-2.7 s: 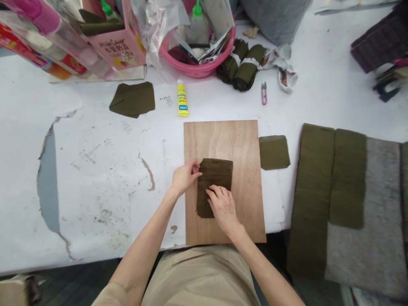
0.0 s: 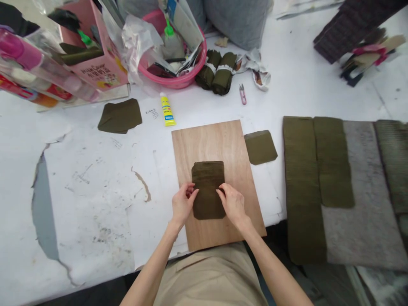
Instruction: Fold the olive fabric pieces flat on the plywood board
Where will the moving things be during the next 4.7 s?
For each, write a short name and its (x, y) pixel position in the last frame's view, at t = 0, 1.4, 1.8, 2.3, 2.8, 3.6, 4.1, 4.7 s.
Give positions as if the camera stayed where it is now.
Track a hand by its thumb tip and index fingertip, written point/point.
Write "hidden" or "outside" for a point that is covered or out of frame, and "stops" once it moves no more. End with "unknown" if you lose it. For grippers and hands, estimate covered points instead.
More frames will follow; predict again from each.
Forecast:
left hand: (196, 190)/(194, 186) (196, 189)/(193, 186) (197, 189)/(194, 186) (197, 189)/(194, 186) (197, 189)/(197, 185) (199, 189)/(199, 190) (199, 192)/(197, 192) (198, 193)/(195, 199)

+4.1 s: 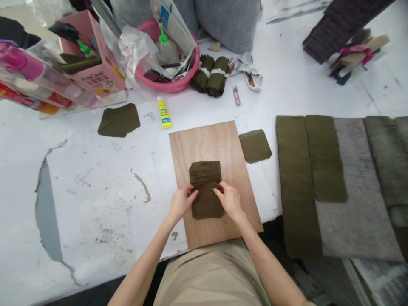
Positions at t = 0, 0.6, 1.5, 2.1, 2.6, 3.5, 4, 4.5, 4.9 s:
left hand: (197, 191)/(195, 192) (196, 192)/(193, 198) (196, 193)/(191, 199) (196, 193)/(191, 199) (196, 193)/(191, 199) (198, 193)/(199, 193) (197, 192)/(194, 194) (197, 195)/(193, 202) (197, 194)/(192, 202)
right hand: (216, 189)/(218, 191) (216, 189)/(218, 190) (217, 189)/(221, 192) (217, 188)/(221, 191) (219, 188)/(219, 182) (221, 194)/(218, 190) (219, 191)/(221, 178) stops

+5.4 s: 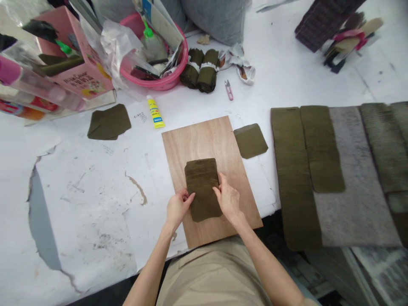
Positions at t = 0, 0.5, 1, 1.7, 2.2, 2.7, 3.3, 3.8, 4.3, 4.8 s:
left hand: (193, 194)/(189, 201) (193, 194)/(188, 201) (193, 194)/(188, 201) (193, 192)/(192, 178) (194, 193)/(189, 191) stops
right hand: (217, 188)/(220, 174) (217, 187)/(220, 175) (215, 183)/(214, 176) (219, 189)/(214, 188) (215, 186)/(219, 172) stops

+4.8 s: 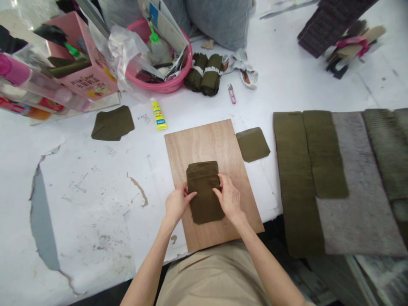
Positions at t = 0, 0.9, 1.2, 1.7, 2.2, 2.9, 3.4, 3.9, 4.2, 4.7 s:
left hand: (195, 193)/(188, 195) (195, 192)/(191, 182) (195, 192)/(198, 178) (196, 193)/(195, 191) (195, 192)/(193, 192) (195, 192)/(189, 194) (188, 189)/(187, 191) stops
right hand: (217, 188)/(219, 176) (217, 187)/(216, 186) (218, 191)/(214, 190) (217, 193)/(218, 181) (216, 193)/(220, 176) (217, 194)/(221, 177) (212, 197)/(210, 187) (211, 203)/(205, 195) (214, 204)/(209, 195) (218, 198)/(214, 192)

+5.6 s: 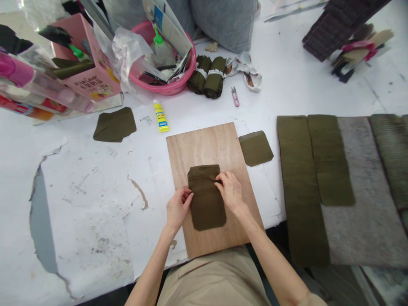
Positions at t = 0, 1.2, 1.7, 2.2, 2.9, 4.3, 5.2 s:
olive fabric piece: (207, 204) (208, 206) (211, 219) (270, 224) (336, 205) (328, 203) (328, 203)
left hand: (191, 194)/(190, 193) (197, 196)/(193, 199) (202, 206)/(199, 203) (267, 216)/(257, 214) (332, 193)/(322, 197) (323, 190)/(316, 195) (323, 189)/(315, 194)
right hand: (218, 182)/(217, 182) (216, 196)/(217, 199) (227, 206)/(225, 203) unknown

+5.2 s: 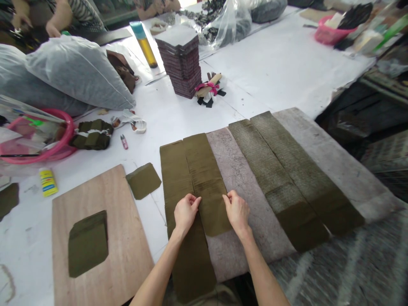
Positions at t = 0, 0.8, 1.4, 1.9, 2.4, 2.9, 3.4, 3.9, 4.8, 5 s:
stack of olive fabric pieces: (89, 243) (89, 243) (89, 243) (80, 242) (91, 237) (91, 244) stops
left hand: (199, 198)/(196, 204) (200, 199)/(200, 192) (203, 204)/(199, 189) (72, 256)/(80, 248) (74, 257)/(80, 250) (74, 261)/(83, 251) (82, 225)/(83, 225) (88, 223)/(88, 220) stops
right hand: (226, 196)/(227, 200) (218, 198)/(218, 185) (213, 198)/(216, 181) (93, 250)/(89, 242) (86, 248)/(85, 241) (87, 251)/(83, 244) (82, 255)/(76, 247) (82, 255)/(77, 245) (81, 257)/(79, 238) (81, 257)/(81, 236)

